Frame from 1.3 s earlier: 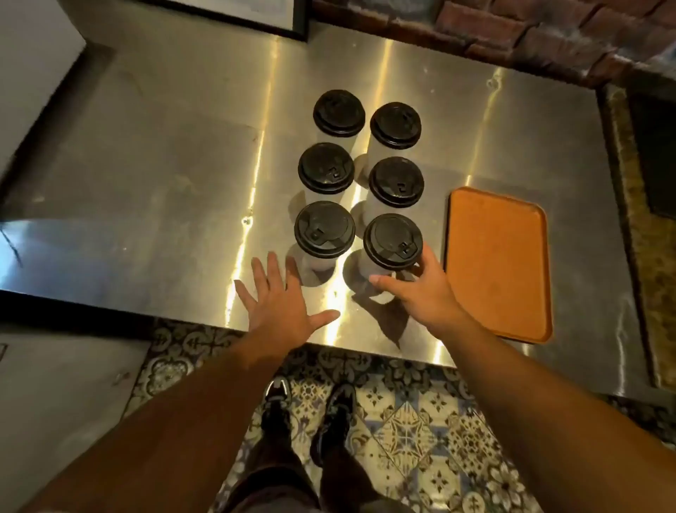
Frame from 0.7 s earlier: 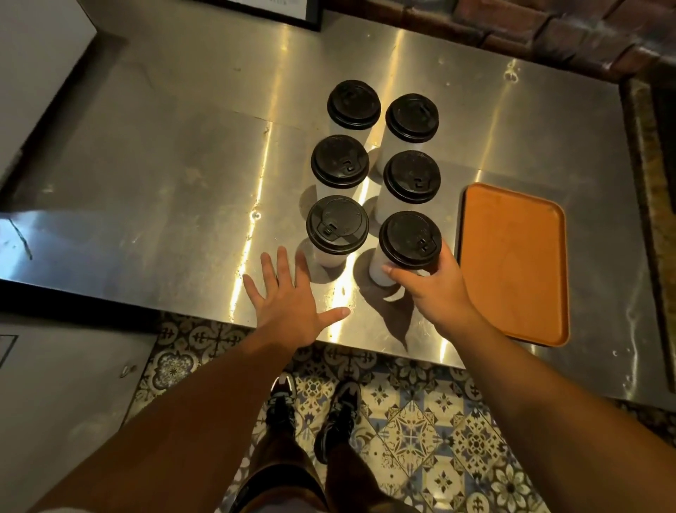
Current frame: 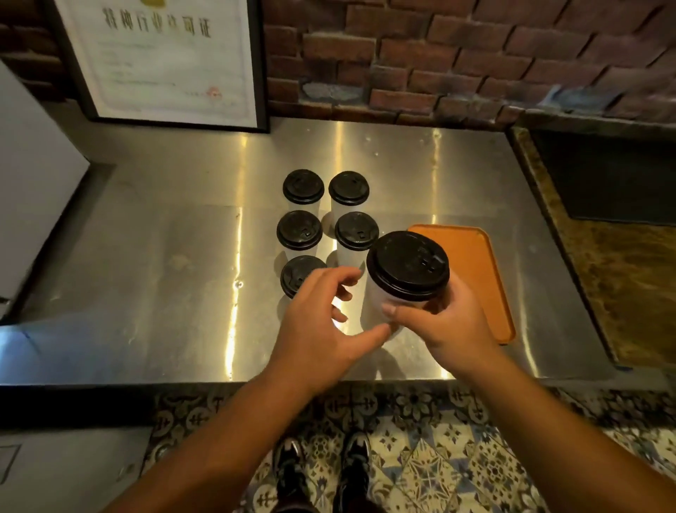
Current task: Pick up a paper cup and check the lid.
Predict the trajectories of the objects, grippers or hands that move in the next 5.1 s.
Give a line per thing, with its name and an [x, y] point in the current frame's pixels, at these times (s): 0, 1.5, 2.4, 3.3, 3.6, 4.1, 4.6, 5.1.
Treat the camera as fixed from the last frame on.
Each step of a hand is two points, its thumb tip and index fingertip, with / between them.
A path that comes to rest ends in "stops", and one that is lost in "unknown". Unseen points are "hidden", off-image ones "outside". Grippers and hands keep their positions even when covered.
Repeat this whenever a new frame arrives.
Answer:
white paper cup with black lid: [401, 281] [382, 201] [391, 203] [388, 204] [392, 205] [397, 209] [396, 207] [385, 190]
left hand: [391, 327]/[363, 275] [404, 284]/[363, 180] [407, 280]/[363, 179] [421, 292]/[367, 180] [418, 292]/[365, 174] [426, 295]/[364, 170] [436, 297]/[359, 163] [435, 279]/[350, 148]
right hand: [382, 307]/[398, 259] [357, 265]/[402, 150] [362, 258]/[409, 158] [372, 261]/[416, 156] [376, 259]/[421, 155] [381, 258]/[425, 157] [381, 261]/[421, 161] [381, 247]/[418, 150]

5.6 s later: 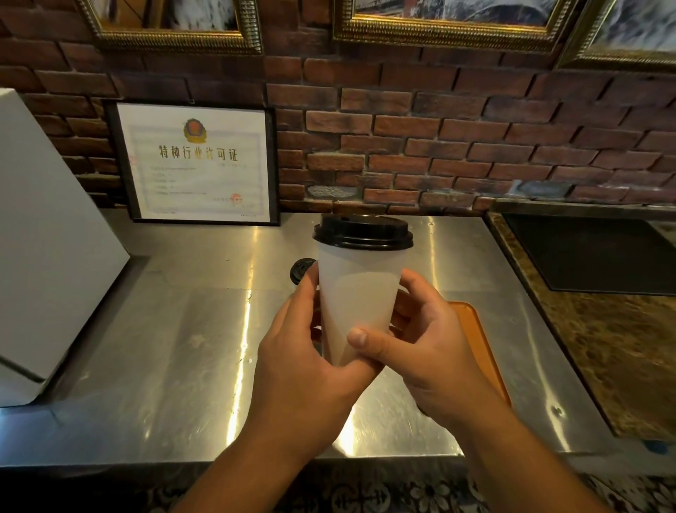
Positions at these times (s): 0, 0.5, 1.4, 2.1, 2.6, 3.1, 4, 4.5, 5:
white paper cup with black lid: [360, 286] [365, 258] [371, 249] [357, 253] [355, 254] [355, 251] [350, 256] [355, 264] [355, 266]
left hand: [394, 354]/[333, 266] [394, 332]/[336, 237] [398, 321]/[342, 240] [384, 321]/[333, 253] [379, 327]/[330, 242] [386, 328]/[331, 235] [388, 331]/[336, 248] [399, 348]/[340, 254] [400, 349]/[336, 244]
right hand: [346, 332]/[377, 261] [356, 311]/[384, 236] [338, 316]/[388, 231] [330, 326]/[380, 247] [328, 320]/[373, 236] [340, 316]/[370, 239] [343, 311]/[375, 236] [350, 313]/[382, 244] [353, 308]/[375, 245]

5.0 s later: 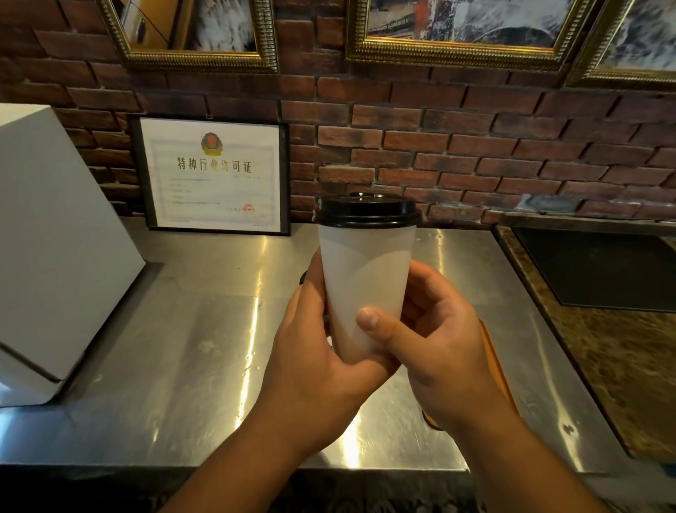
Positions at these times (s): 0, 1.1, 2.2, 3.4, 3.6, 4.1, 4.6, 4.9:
left hand: [408, 356]/[348, 254] [429, 375]/[351, 246] [421, 364]/[346, 237] [416, 347]/[351, 242] [415, 346]/[349, 243] [414, 348]/[346, 245] [411, 350]/[348, 249] [411, 353]/[355, 253]
right hand: [364, 314]/[385, 255] [377, 322]/[396, 251] [369, 319]/[396, 241] [362, 315]/[404, 242] [363, 324]/[404, 245] [363, 326]/[403, 244] [361, 332]/[399, 247] [358, 333]/[401, 251]

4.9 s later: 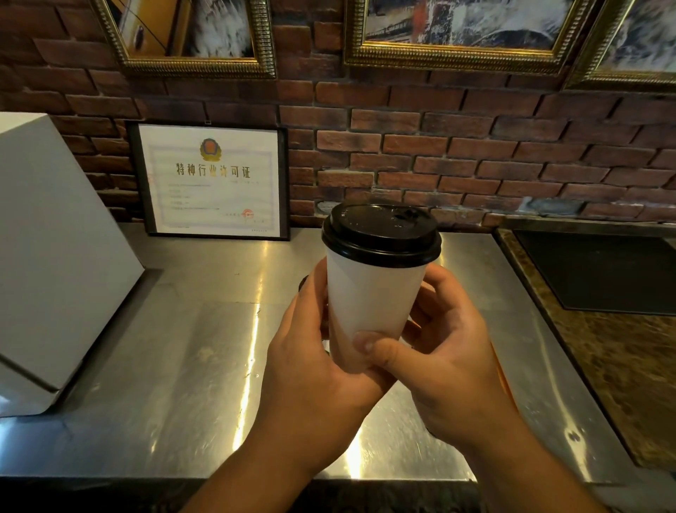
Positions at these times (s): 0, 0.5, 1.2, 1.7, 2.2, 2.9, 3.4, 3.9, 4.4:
white paper cup with black lid: [374, 285] [376, 287] [377, 286] [383, 289] [387, 290] [385, 287] [378, 294] [371, 301] [369, 307]
left hand: [408, 368]/[350, 264] [408, 368]/[352, 269] [414, 364]/[350, 262] [413, 368]/[354, 263] [416, 365]/[344, 258] [412, 362]/[344, 264] [400, 347]/[339, 267] [400, 357]/[345, 272] [411, 361]/[348, 275]
right hand: [355, 346]/[398, 262] [358, 348]/[398, 262] [366, 338]/[402, 257] [370, 332]/[407, 257] [373, 326]/[409, 258] [377, 323]/[411, 257] [375, 325]/[407, 262] [367, 341]/[394, 268] [407, 250]/[390, 232]

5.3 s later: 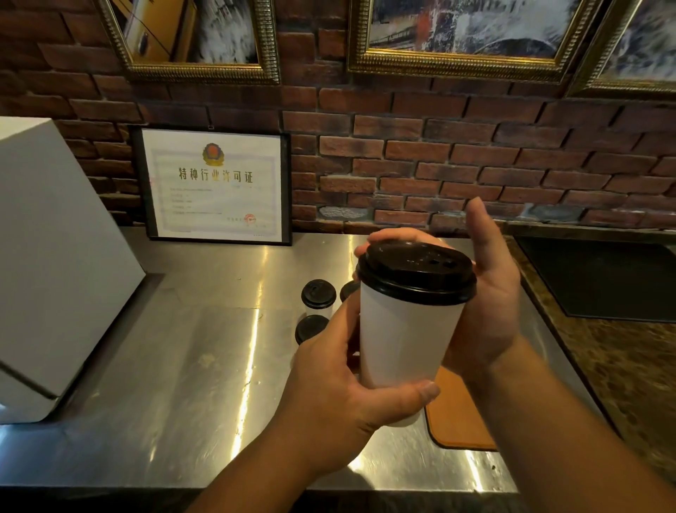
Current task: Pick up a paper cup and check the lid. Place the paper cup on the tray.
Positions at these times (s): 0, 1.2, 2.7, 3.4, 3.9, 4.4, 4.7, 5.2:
white paper cup with black lid: [410, 326] [384, 304] [379, 303] [413, 309] [448, 318] [459, 320] [448, 319] [443, 321]
left hand: [440, 391]/[390, 293] [419, 350]/[361, 271] [398, 341]/[357, 282] [439, 358]/[401, 294] [438, 396]/[414, 340] [345, 453]/[320, 445] [348, 442]/[295, 410] [341, 452]/[289, 416]
right hand: [470, 205]/[368, 242] [386, 259]/[418, 209] [364, 314]/[385, 261] [411, 326]/[417, 270] [449, 338]/[459, 286] [455, 330]/[461, 300] [445, 328]/[448, 302] [437, 332]/[441, 308]

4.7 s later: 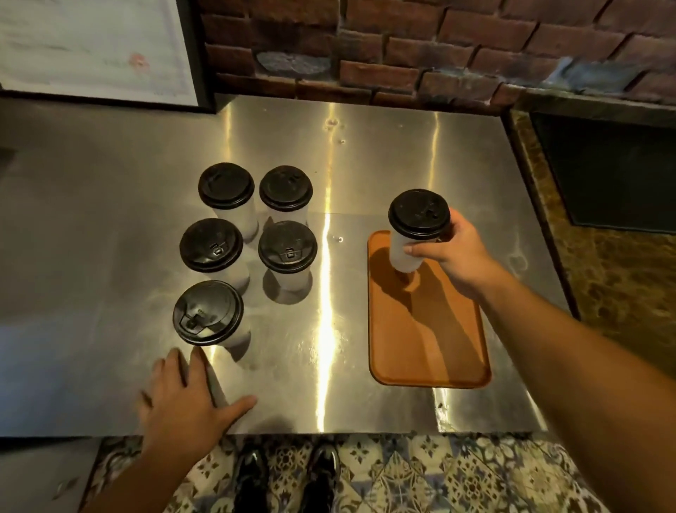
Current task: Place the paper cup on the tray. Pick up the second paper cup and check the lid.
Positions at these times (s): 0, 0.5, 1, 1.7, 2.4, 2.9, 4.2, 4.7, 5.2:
white paper cup with black lid: [213, 318] [213, 318] [213, 318] [213, 318] [206, 322] [198, 315] hidden hidden hidden
left hand: [258, 386]/[196, 343] [254, 393]/[194, 347] [256, 390]/[196, 342] [237, 399]/[197, 344] [237, 400]/[195, 344] [221, 377]/[191, 332] unknown
right hand: [403, 246]/[416, 205] [397, 246]/[407, 212] [402, 282]/[424, 249] [198, 361]/[226, 298] [198, 355]/[214, 299] [187, 353]/[211, 284] unknown

